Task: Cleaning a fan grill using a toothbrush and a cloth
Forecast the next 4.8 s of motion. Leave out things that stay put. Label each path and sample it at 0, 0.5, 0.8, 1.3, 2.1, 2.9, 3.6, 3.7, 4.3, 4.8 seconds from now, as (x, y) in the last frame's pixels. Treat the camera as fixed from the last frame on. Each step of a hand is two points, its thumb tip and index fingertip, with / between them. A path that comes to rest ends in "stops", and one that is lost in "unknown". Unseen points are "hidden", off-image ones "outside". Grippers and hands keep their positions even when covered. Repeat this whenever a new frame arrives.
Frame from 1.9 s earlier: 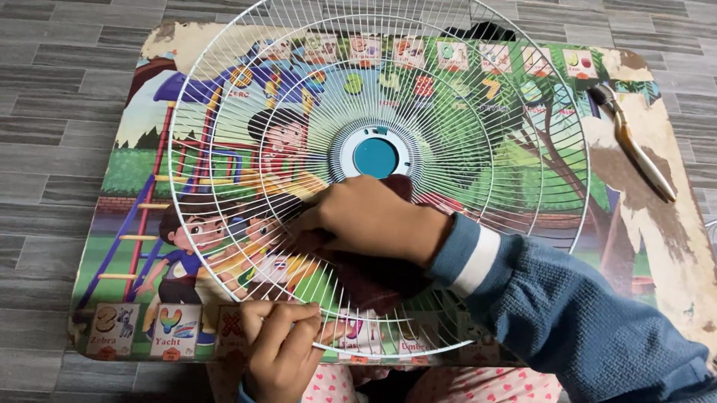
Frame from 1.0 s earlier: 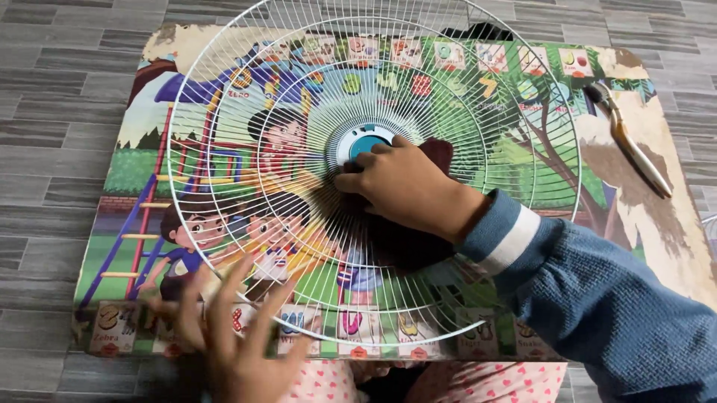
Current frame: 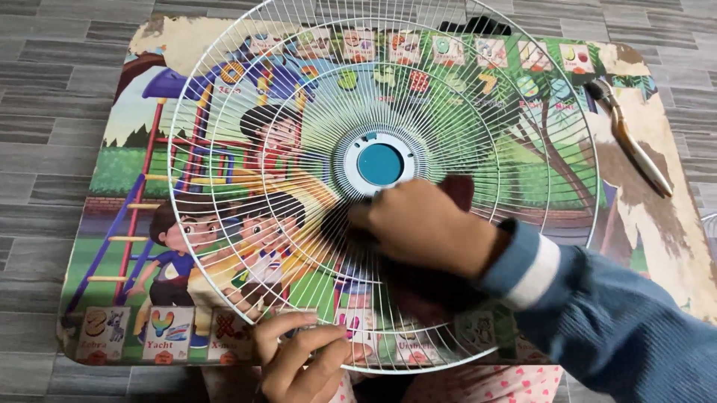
dark maroon cloth: (423, 255) (426, 285) (416, 241) (409, 279) (411, 286) (406, 286) (399, 278) (396, 286) (398, 279) (400, 248)
left hand: (359, 348)/(353, 352) (361, 346)/(353, 352) (362, 347)/(356, 352) (360, 344)/(356, 349) (362, 349)/(360, 355) (352, 350)/(360, 356) (382, 352)/(373, 358) (383, 350)/(374, 357) (382, 353)/(387, 354) (381, 354)/(384, 356)
right hand: (379, 233)/(375, 219) (374, 279)/(352, 266) (370, 218)/(370, 200) (359, 266)/(340, 244) (355, 282)/(331, 261) (350, 274)/(331, 251) (343, 269)/(324, 245) (340, 281)/(311, 258) (333, 264)/(307, 246) (348, 208)/(342, 195)

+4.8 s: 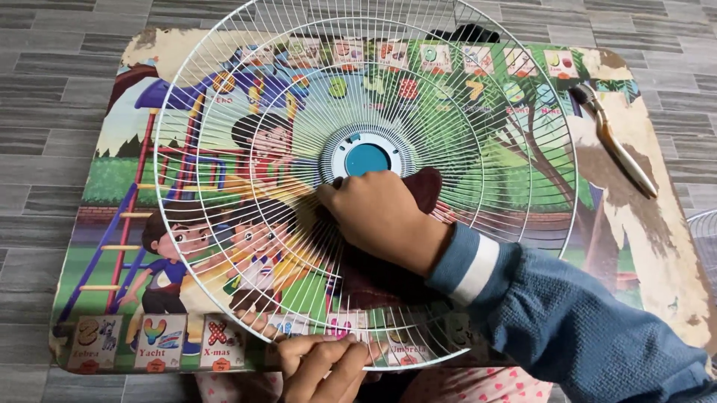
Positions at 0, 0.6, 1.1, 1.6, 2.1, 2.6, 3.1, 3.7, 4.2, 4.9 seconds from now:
dark maroon cloth: (392, 244) (373, 266) (405, 259) (429, 228) (435, 242) (427, 227) (434, 221) (428, 263) (430, 235) (416, 237)
left hand: (373, 347)/(375, 349) (376, 346)/(381, 343) (307, 309)/(293, 307) (344, 333)/(342, 334) (348, 336)/(349, 340) stops
right hand: (342, 205)/(336, 192) (311, 246)/(308, 230) (360, 242)/(339, 225) (368, 202)/(363, 184) (380, 224)/(367, 198) (375, 205)/(356, 184) (368, 207)/(375, 205) (382, 278)/(358, 258) (369, 228)/(369, 213) (364, 219)/(356, 199)

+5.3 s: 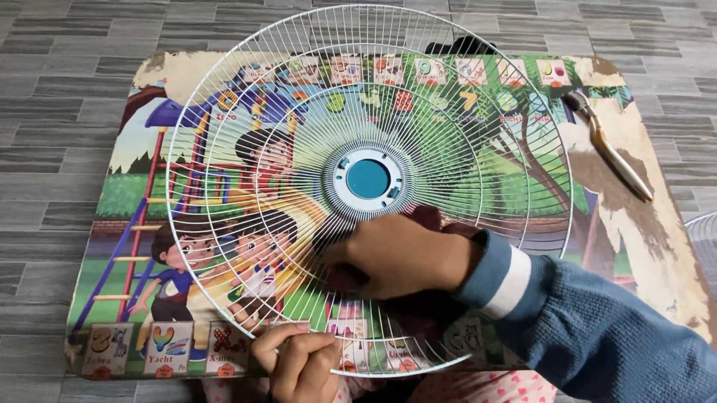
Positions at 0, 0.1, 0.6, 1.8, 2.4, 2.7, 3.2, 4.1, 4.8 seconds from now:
dark maroon cloth: (412, 280) (411, 288) (404, 248) (399, 281) (400, 256) (401, 280) (395, 252) (399, 243) (396, 245)
right hand: (362, 284)/(333, 262) (374, 309)/(332, 287) (357, 230)/(350, 208) (344, 282)/(318, 259) (354, 243)/(331, 218) (350, 292)/(308, 268) (347, 241)/(331, 212) (345, 234)/(327, 212) (346, 240)/(319, 209)

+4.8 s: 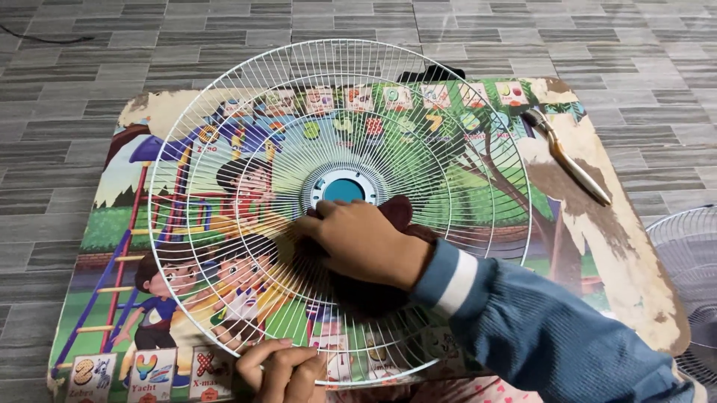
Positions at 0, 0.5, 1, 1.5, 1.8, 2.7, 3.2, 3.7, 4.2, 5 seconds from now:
dark maroon cloth: (374, 257) (376, 281) (381, 253) (373, 261) (372, 269) (380, 261) (379, 272) (382, 244) (379, 252) (391, 249)
left hand: (328, 355)/(325, 367) (331, 357)/(328, 368) (335, 358)/(334, 367) (337, 359)/(338, 364) (337, 362)/(337, 363) (334, 358)/(334, 368) (334, 358)/(332, 366) (318, 347)/(323, 357) (316, 365)/(316, 375) (353, 354)/(352, 365)
right hand: (326, 255)/(298, 227) (312, 302)/(286, 289) (326, 231)/(318, 215) (324, 237)/(315, 221) (314, 261)/(299, 241) (319, 257)/(296, 239) (329, 256)/(297, 234) (315, 235)/(303, 219) (314, 270)/(289, 255) (327, 248)/(314, 233)

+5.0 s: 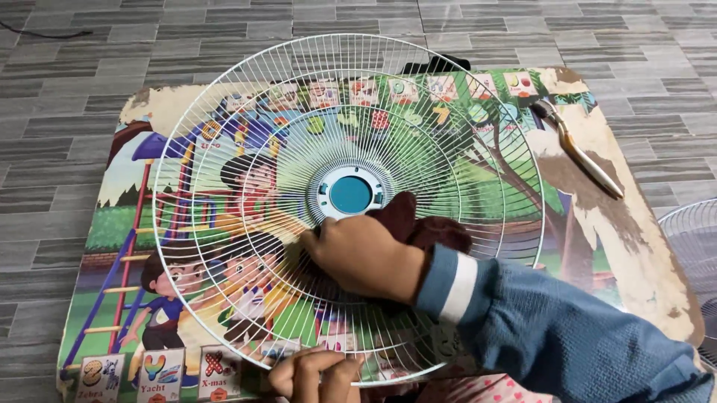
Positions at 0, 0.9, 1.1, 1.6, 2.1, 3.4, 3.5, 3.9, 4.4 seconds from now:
dark maroon cloth: (398, 249) (391, 268) (389, 295) (387, 260) (382, 297) (385, 267) (383, 288) (381, 266) (382, 258)
left hand: (360, 353)/(359, 365) (370, 356)/(366, 370) (369, 352)/(367, 366) (363, 353)/(362, 369) (365, 355)/(362, 371) (364, 355)/(361, 371) (364, 355)/(360, 371) (372, 359)/(362, 373) (330, 365)/(313, 349)
right hand: (333, 248)/(321, 232) (339, 270)/(319, 248) (346, 320)/(313, 294) (328, 242)/(321, 227) (321, 295)/(310, 276) (335, 259)/(312, 239) (326, 287)/(301, 265) (328, 241)/(322, 228) (330, 248)/(308, 233)

